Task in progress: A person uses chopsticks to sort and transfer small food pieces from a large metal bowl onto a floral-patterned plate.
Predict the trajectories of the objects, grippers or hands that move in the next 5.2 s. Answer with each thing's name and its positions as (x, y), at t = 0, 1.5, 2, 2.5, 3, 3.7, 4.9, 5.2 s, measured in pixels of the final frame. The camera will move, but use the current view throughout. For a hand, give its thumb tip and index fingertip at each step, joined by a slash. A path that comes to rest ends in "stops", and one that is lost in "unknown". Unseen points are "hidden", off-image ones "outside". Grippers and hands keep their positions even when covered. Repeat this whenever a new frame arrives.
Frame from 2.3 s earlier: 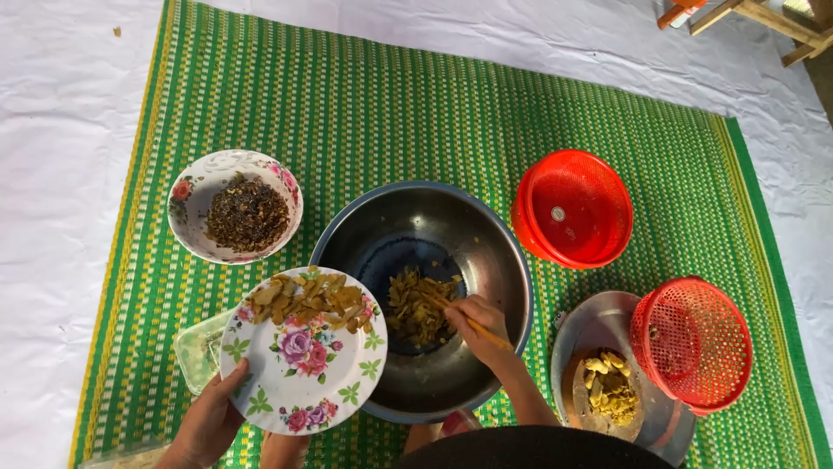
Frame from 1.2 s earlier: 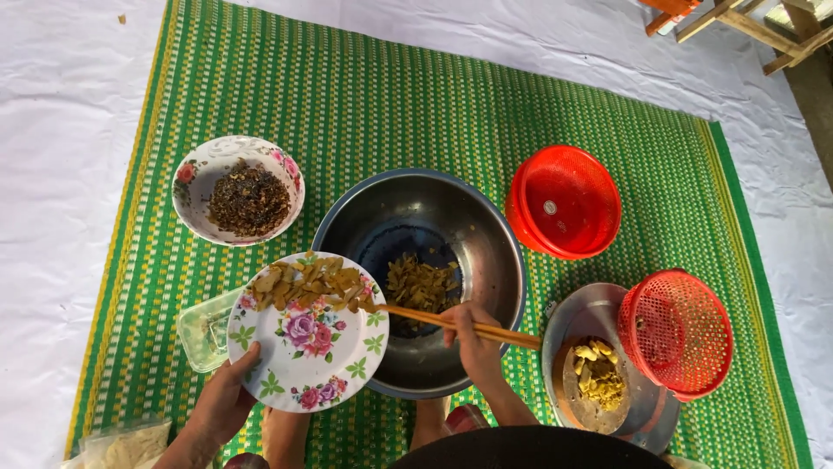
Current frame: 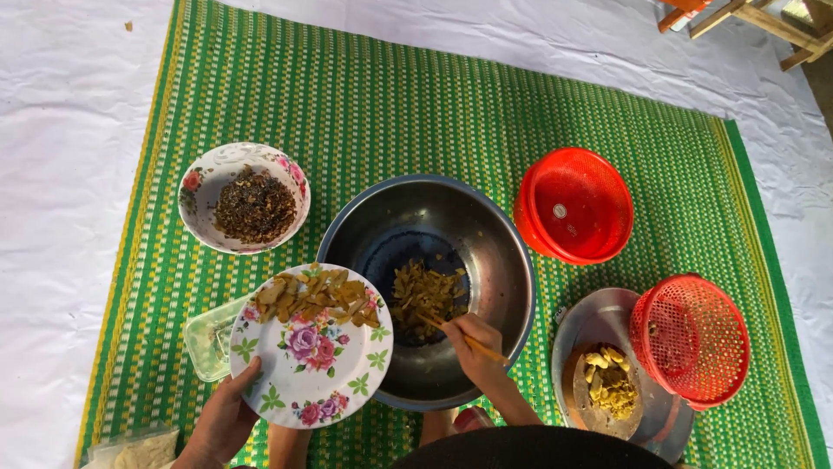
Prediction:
pair of wooden chopsticks: (466, 339) (506, 323) (466, 363) (476, 318) (482, 310) (498, 309) (462, 306) (484, 301)
right hand: (445, 326)/(447, 337) (516, 307)/(490, 320) (455, 356)/(443, 361) (464, 305)/(459, 312) (479, 296)/(468, 304) (506, 294)/(483, 308) (448, 295)/(448, 300) (491, 286)/(472, 295)

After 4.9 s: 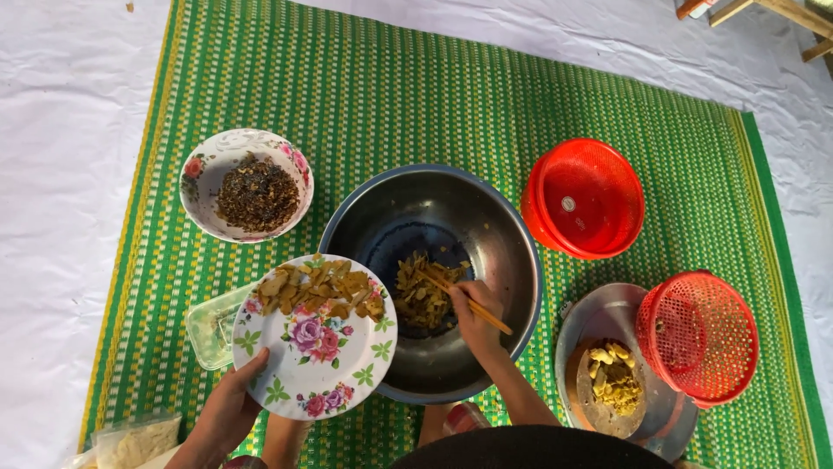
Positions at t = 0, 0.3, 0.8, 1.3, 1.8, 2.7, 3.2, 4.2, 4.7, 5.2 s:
pair of wooden chopsticks: (466, 300) (489, 294) (469, 300) (507, 301) (463, 327) (469, 327) (500, 321) (483, 317) (505, 324) (493, 347)
right hand: (452, 288)/(451, 293) (496, 280)/(476, 288) (461, 285)/(458, 299) (516, 285)/(491, 298) (478, 312)/(449, 329) (447, 312)/(449, 320) (517, 305)/(489, 321) (468, 308)/(469, 316) (526, 305)/(503, 326) (487, 339)/(483, 355)

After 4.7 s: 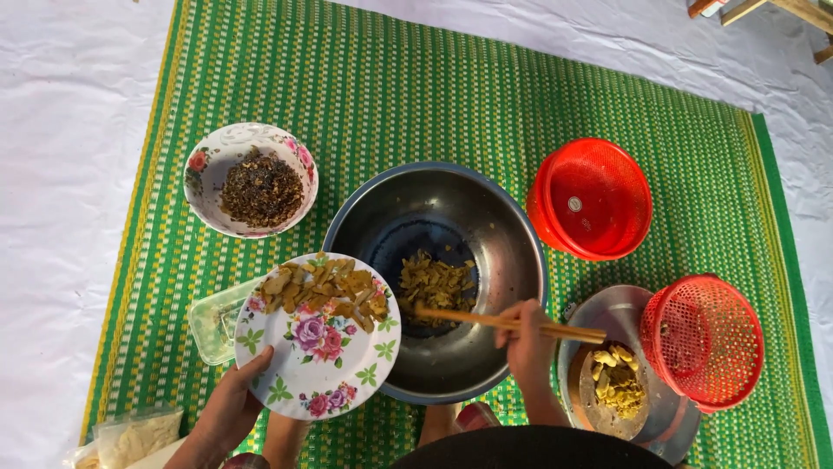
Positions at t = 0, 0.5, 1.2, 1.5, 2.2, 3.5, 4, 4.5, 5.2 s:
pair of wooden chopsticks: (510, 324) (498, 348) (520, 312) (517, 324) (521, 306) (472, 288) (496, 291) (436, 326) (486, 319)
right hand: (531, 306)/(508, 327) (491, 340)/(487, 355) (525, 295)/(506, 307) (533, 307)/(506, 326) (514, 291)/(506, 303) (461, 275)/(452, 284) (513, 273)/(491, 289) (437, 311)/(422, 336) (465, 302)/(462, 315)

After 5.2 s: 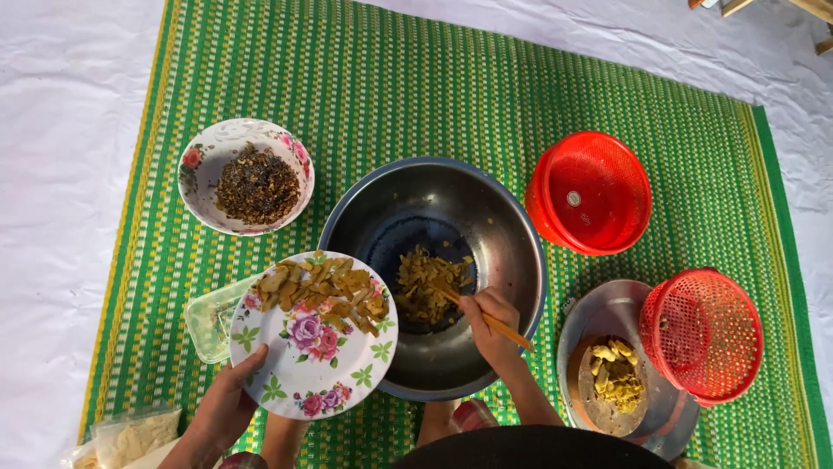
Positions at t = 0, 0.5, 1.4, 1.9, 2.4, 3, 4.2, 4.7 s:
pair of wooden chopsticks: (484, 317) (489, 301) (494, 314) (473, 313) (501, 301) (463, 361) (461, 321) (469, 316)
right hand: (463, 300)/(460, 313) (487, 287)/(474, 296) (489, 297)/(475, 316) (453, 298)/(452, 303) (518, 282)/(491, 301) (449, 356)/(438, 358) (484, 303)/(456, 320) (473, 304)/(456, 323)

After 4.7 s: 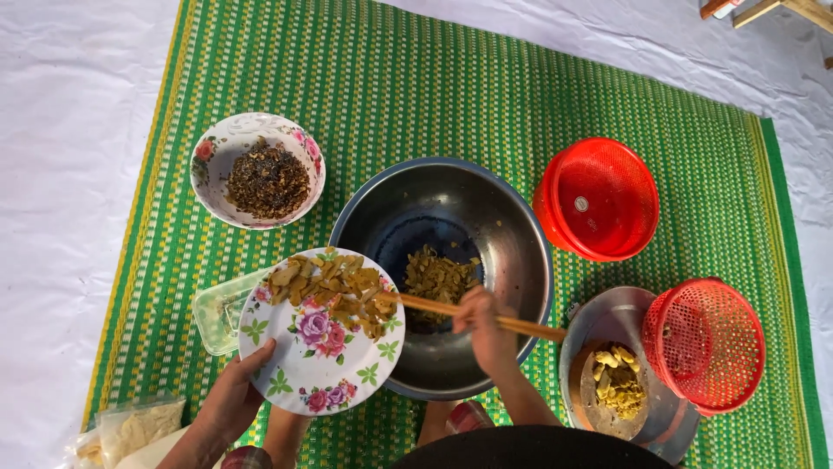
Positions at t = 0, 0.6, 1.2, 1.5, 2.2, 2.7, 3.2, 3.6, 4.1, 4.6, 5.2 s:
pair of wooden chopsticks: (475, 315) (490, 330) (514, 321) (488, 334) (488, 338) (520, 314) (511, 306) (528, 311) (502, 328) (486, 340) (517, 327)
right hand: (480, 304)/(461, 322) (473, 313)/(473, 328) (512, 303)/(499, 313) (475, 319)/(481, 341) (513, 320)/(489, 338) (512, 298)/(500, 300) (503, 297)/(497, 293) (538, 293)/(510, 303) (521, 307)/(495, 325) (486, 331)/(464, 341) (499, 314)/(493, 324)

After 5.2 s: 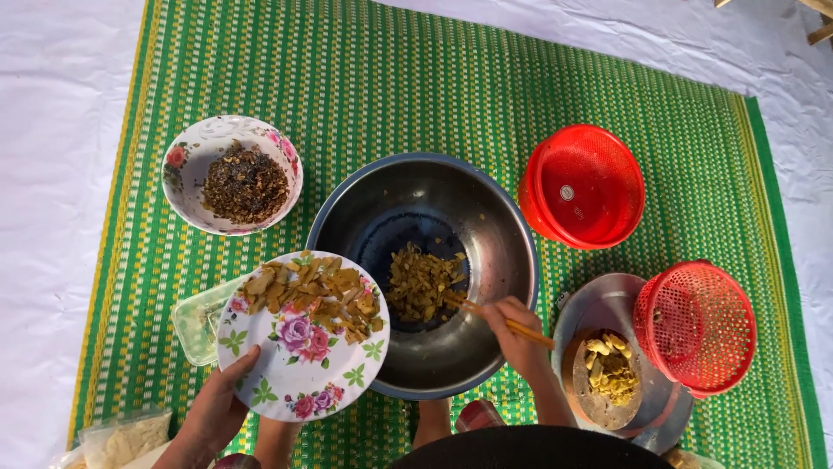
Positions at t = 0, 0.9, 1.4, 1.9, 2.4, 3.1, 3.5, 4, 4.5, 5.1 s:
pair of wooden chopsticks: (504, 322) (505, 314) (482, 336) (467, 357) (493, 315) (466, 333) (474, 352) (478, 291) (472, 276) (470, 287)
right hand: (485, 310)/(481, 319) (504, 297)/(483, 310) (496, 316)/(470, 335) (471, 339)/(451, 353) (484, 302)/(473, 305) (487, 308)/(462, 332) (469, 339)/(443, 347) (455, 275)/(455, 287) (474, 259)/(457, 273) (460, 269)/(450, 284)

